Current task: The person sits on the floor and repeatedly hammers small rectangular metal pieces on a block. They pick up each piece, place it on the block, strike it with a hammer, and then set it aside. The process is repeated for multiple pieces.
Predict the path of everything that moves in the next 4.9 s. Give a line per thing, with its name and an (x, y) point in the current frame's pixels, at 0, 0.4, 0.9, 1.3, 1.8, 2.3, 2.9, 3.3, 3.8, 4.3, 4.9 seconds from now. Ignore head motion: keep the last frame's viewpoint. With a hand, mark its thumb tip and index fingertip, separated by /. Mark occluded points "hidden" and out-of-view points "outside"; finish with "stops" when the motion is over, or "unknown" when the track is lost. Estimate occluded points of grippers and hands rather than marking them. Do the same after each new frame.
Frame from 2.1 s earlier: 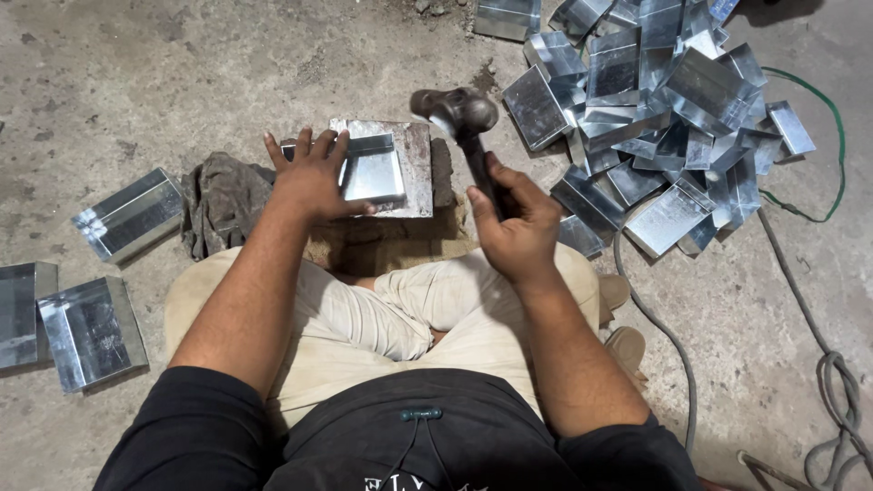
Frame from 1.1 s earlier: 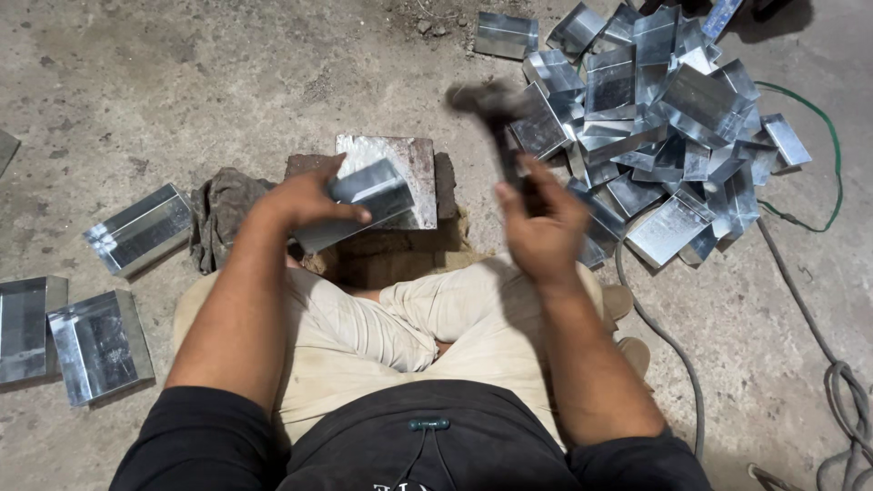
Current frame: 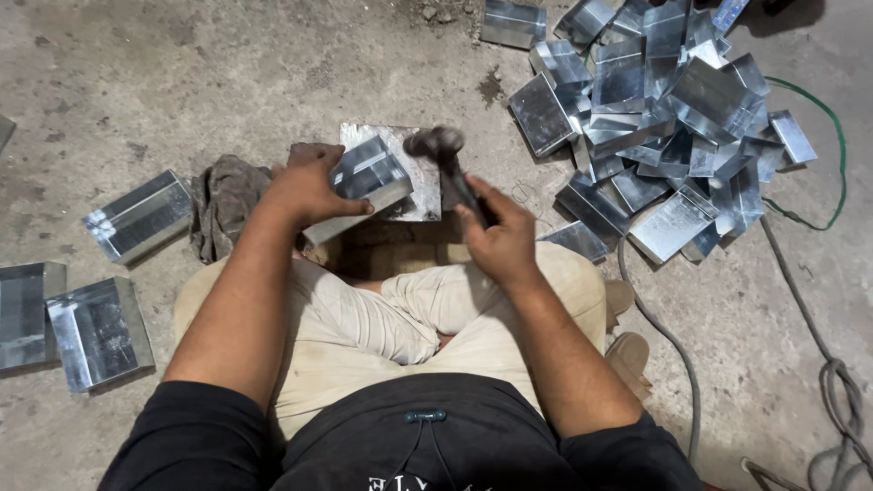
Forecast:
ball-peen hammer: (452, 172) (446, 182) (432, 189) (433, 191) (442, 223) (439, 223) (440, 223) (438, 218) (455, 216) (468, 209) (467, 209)
rectangular sheet-metal tray: (355, 187) (353, 174) (350, 170) (350, 168) (342, 157) (326, 146) (337, 149) (357, 189) (361, 178) (366, 184) (368, 190)
left hand: (364, 216)/(339, 145) (361, 212)/(348, 138) (359, 212)/(349, 136) (359, 212)/(347, 134) (353, 199)/(344, 121) (336, 165)/(333, 115) (356, 182)/(340, 116) (346, 188)/(310, 136) (328, 174)/(303, 124) (331, 194)/(332, 144) (380, 231)/(360, 214)
right hand: (461, 209)/(468, 175) (453, 211)/(458, 187) (443, 215)/(447, 187) (445, 216)/(446, 188) (440, 234)/(445, 217) (432, 244)/(441, 210) (434, 249)/(445, 208) (439, 246)/(447, 212) (450, 241)/(460, 211) (460, 234)/(474, 205) (459, 234)/(473, 205)

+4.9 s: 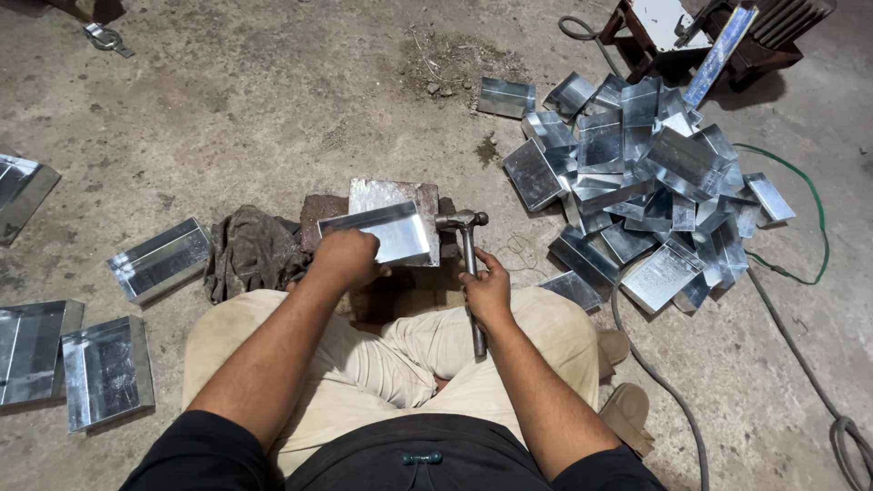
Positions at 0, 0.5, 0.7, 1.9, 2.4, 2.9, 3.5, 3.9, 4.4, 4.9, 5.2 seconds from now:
ball-peen hammer: (468, 252) (456, 246) (456, 247) (453, 253) (451, 257) (450, 245) (444, 211) (429, 218) (433, 216) (427, 247) (434, 244)
rectangular sheet-metal tray: (375, 236) (376, 235) (375, 237) (371, 241) (370, 241) (368, 240) (366, 239) (364, 239) (362, 236) (355, 230) (355, 228)
left hand: (387, 274)/(368, 259) (397, 273)/(364, 200) (386, 276)/(368, 204) (387, 278)/(378, 205) (386, 278)/(378, 205) (381, 277)/(376, 204) (377, 277)/(375, 205) (376, 277)/(371, 205) (373, 273)/(369, 201) (369, 268)/(361, 198) (368, 269)/(359, 197)
right hand: (461, 276)/(473, 248) (460, 280)/(466, 248) (458, 281)/(464, 249) (452, 284)/(455, 248) (450, 284)/(454, 248) (454, 278)/(458, 246) (455, 245)/(453, 215) (451, 250)/(441, 223) (452, 244)/(447, 219) (452, 276)/(450, 253) (454, 277)/(455, 252)

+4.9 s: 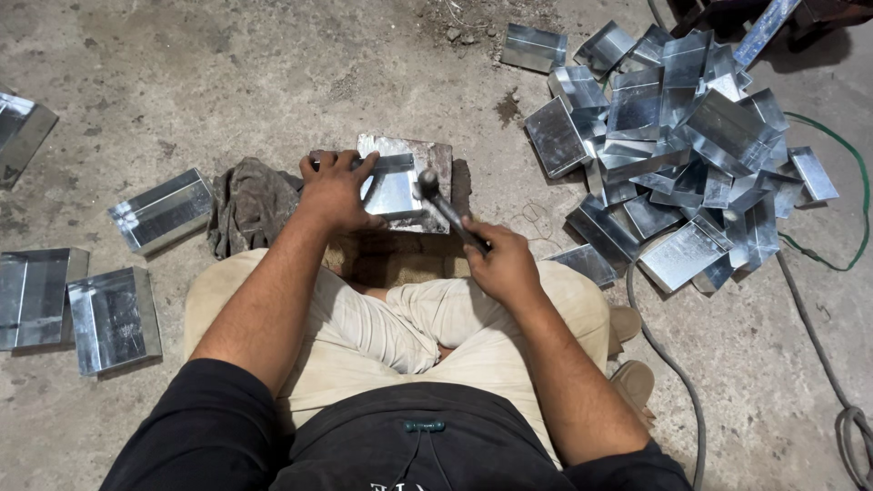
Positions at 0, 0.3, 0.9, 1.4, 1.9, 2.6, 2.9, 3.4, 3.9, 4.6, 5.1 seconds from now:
ball-peen hammer: (447, 210) (455, 206) (483, 177) (467, 132) (454, 210) (454, 228) stops
rectangular sheet-metal tray: (367, 187) (368, 185) (390, 167) (399, 169) (365, 146) (438, 200) (558, 172) (689, 189) (659, 215) stops
left hand: (380, 229)/(375, 152) (379, 229)/(373, 151) (395, 224)/(367, 134) (399, 227)/(379, 136) (375, 189)/(358, 109) (422, 231)/(429, 153) (400, 199)/(395, 135) (391, 203)/(391, 151) (395, 205)/(389, 158) (224, 212)/(197, 192) (185, 310)/(139, 304)
right hand: (467, 242)/(467, 217) (469, 243)/(472, 217) (489, 223)/(503, 186) (477, 182)/(484, 144) (457, 237)/(466, 214) (502, 203)/(508, 187) (630, 196)/(638, 192) (698, 211)/(675, 215) (540, 196)/(558, 176) (503, 225)/(509, 205) (500, 216)/(506, 198)

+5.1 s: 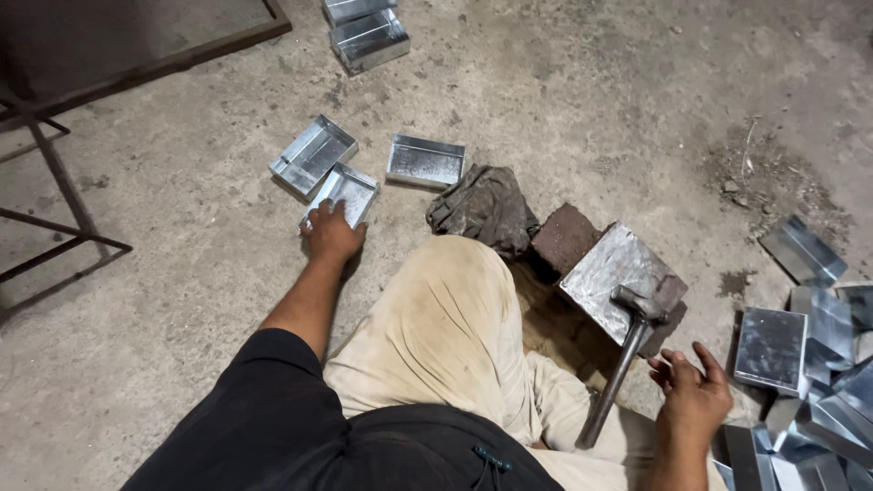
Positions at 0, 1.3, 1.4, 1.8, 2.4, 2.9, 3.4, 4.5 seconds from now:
ball-peen hammer: (629, 344) (657, 357) (664, 359) (699, 364) (732, 362) (735, 353) outside (711, 347)
rectangular sheet-metal tray: (342, 199) (616, 208) (639, 232) (637, 277) (645, 274) (652, 259) (647, 255) (627, 270)
left hand: (365, 228)/(342, 201) (577, 212)/(571, 171) (586, 235)/(592, 193) (570, 285)/(615, 231) (587, 295)/(630, 229) (592, 283)/(637, 218) (594, 281)/(638, 217) (605, 253)/(621, 223)
right hand: (678, 356)/(693, 344) (615, 346)/(632, 335) (624, 353)/(637, 336) (645, 357)/(665, 344) (658, 357)/(694, 345) (665, 356)/(702, 334) (758, 369)/(778, 370) (661, 361)/(682, 340)

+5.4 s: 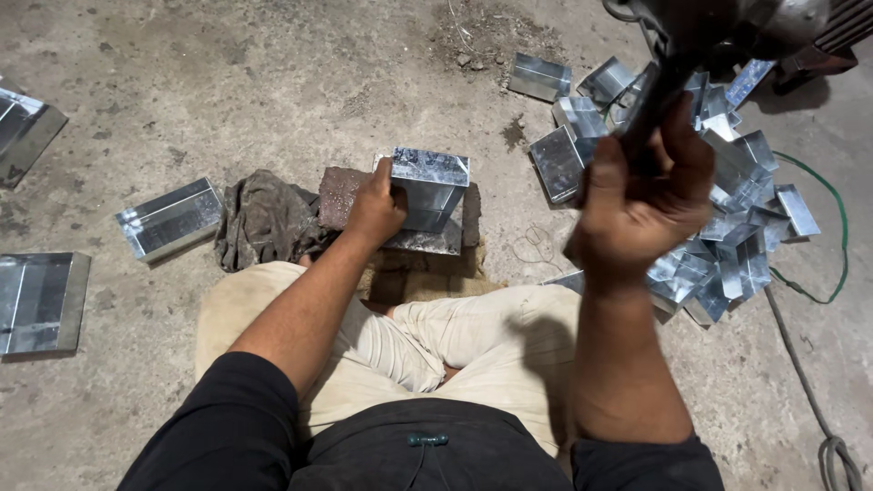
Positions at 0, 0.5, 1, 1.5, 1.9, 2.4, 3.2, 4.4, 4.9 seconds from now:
ball-peen hammer: (668, 75) (472, 97) (513, 176) (487, 243) (512, 233) (679, 98) (468, 138) (464, 229) (481, 246)
rectangular sheet-metal tray: (428, 188) (431, 195) (420, 193) (415, 203) (427, 188) (431, 188) (421, 186) (392, 193) (392, 185)
left hand: (398, 203)/(391, 163) (403, 203)/(396, 169) (395, 192)/(390, 168) (390, 192)/(380, 172) (399, 191)/(387, 164) (402, 196)/(390, 164) (397, 189)/(381, 157) (396, 199)/(417, 169) (344, 143)/(316, 127)
right hand: (603, 150)/(638, 128) (472, 150)/(481, 107) (500, 206)/(520, 172) (477, 260)/(480, 245) (500, 249)/(517, 224) (544, 152)/(590, 121) (468, 182)/(483, 134) (475, 257)/(475, 224) (476, 260)/(480, 242)

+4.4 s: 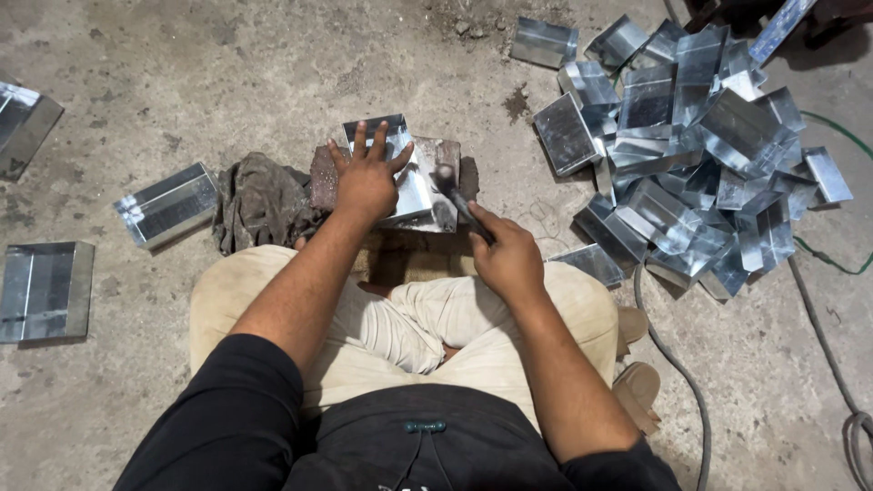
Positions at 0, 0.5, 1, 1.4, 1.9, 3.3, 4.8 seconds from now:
ball-peen hammer: (461, 205) (482, 222) (483, 223) (482, 223) (555, 156) (525, 155) (467, 200)
rectangular sheet-metal tray: (387, 169) (387, 161) (387, 164) (388, 138) (430, 168) (381, 169) (384, 171)
left hand: (392, 175)/(413, 143) (334, 118)/(305, 102) (366, 162)/(347, 158) (365, 146)/(349, 119) (406, 179)/(388, 144) (388, 162)/(410, 141) (399, 163)/(380, 130)
right hand: (472, 234)/(472, 199) (477, 237)/(482, 218) (475, 239)/(483, 219) (476, 239)/(485, 217) (556, 199)/(575, 155) (516, 198)/(537, 167) (476, 229)/(480, 204)

